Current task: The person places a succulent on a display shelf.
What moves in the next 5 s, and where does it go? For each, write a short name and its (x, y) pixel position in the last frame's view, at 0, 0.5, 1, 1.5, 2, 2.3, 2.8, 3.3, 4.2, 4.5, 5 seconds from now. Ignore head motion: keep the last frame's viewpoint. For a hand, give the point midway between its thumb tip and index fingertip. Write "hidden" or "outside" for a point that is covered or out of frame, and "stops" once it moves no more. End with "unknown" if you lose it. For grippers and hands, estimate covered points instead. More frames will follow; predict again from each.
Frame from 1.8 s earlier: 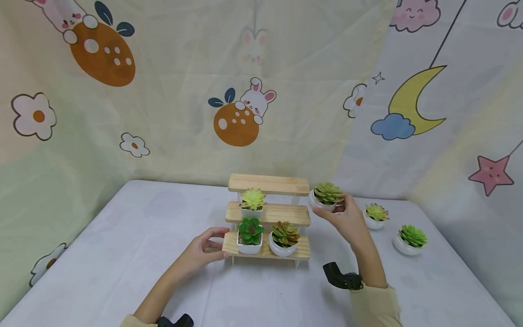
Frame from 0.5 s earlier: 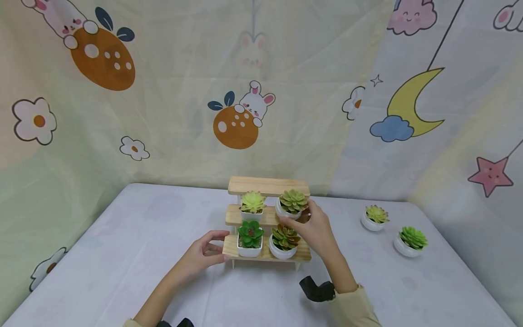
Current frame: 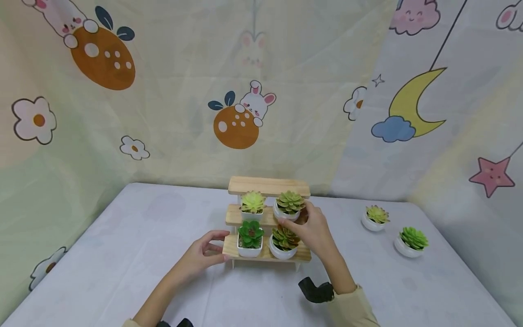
right hand: (289, 214) (288, 213) (286, 213) (307, 208) (349, 201) (370, 205) (415, 222) (423, 231) unknown

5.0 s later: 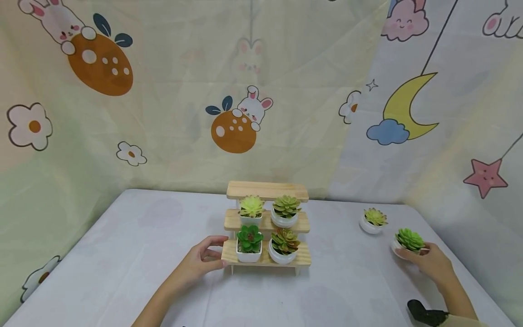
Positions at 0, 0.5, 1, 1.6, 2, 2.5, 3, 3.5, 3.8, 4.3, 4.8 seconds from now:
bright green succulent in round white pot: (408, 243) (398, 228) (366, 208) (325, 191) (305, 182) (279, 178) (260, 176) (255, 178) stops
right hand: (417, 248) (406, 233) (370, 213) (328, 194) (309, 187) (282, 183) (263, 184) (256, 187) (256, 187) (265, 179) (317, 186)

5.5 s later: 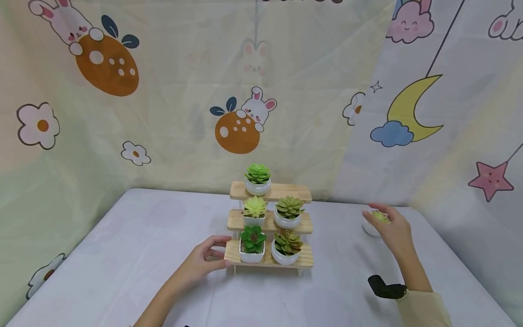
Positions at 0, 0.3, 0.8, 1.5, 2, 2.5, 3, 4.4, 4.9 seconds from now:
pink-tipped pale succulent in round white pot: (374, 223) (374, 223) (374, 223) (377, 224) (378, 224) (377, 224) (376, 223) (359, 204) (337, 188)
right hand: (371, 208) (384, 213) (391, 222) (387, 226) (386, 225) (384, 226) (384, 226) (363, 208) (339, 193)

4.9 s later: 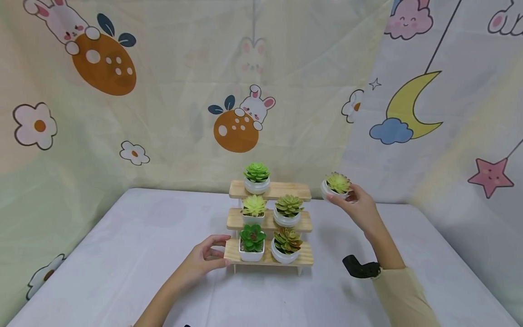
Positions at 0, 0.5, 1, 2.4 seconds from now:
pink-tipped pale succulent in round white pot: (336, 186) (313, 184) (303, 181) (288, 178)
right hand: (338, 191) (316, 189) (306, 186) (291, 187)

